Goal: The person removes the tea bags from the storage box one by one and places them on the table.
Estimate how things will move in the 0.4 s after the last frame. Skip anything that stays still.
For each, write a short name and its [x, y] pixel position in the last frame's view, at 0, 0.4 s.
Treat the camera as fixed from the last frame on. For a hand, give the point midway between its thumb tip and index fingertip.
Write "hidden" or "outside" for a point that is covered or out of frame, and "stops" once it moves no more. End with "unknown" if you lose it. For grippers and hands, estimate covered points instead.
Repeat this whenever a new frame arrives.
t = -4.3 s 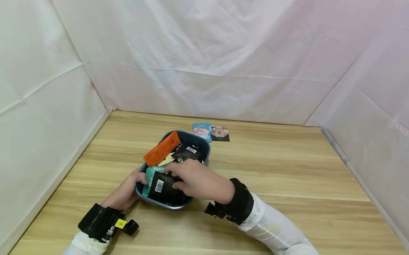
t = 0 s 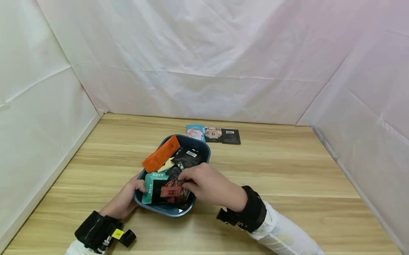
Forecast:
black tea bag with pinkish-red picture: [170, 192] [179, 169]
right hand: [180, 186] [192, 166]

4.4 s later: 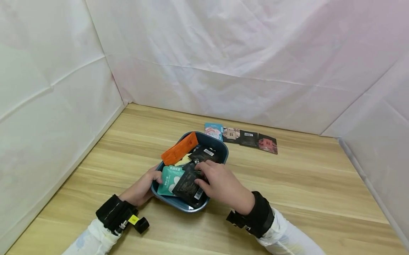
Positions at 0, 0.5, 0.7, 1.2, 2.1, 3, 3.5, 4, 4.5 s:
black tea bag with barcode: [189, 188] [187, 190] [187, 190] [190, 180] [273, 123] [293, 142] [287, 148] stops
right hand: [194, 177] [191, 184] [193, 187] [198, 178] [285, 126] [307, 146] [301, 149] [300, 149] [294, 143]

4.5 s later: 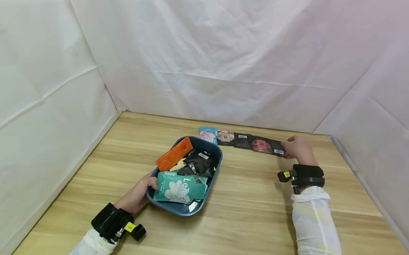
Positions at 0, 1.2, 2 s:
teal packet with white flower: [180, 188] [173, 188] [173, 183]
right hand: [286, 143] [174, 179] [181, 184]

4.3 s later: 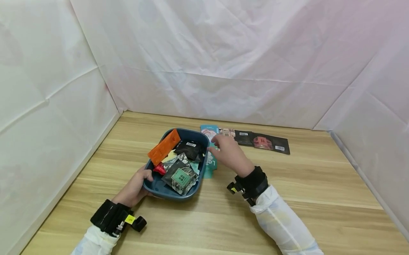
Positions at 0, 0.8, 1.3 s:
right hand: [209, 147] [179, 174] [178, 178]

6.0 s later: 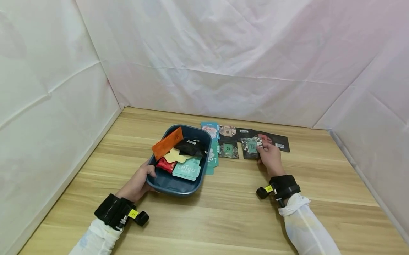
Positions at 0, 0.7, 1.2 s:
right hand: [259, 146] [258, 148] [224, 143]

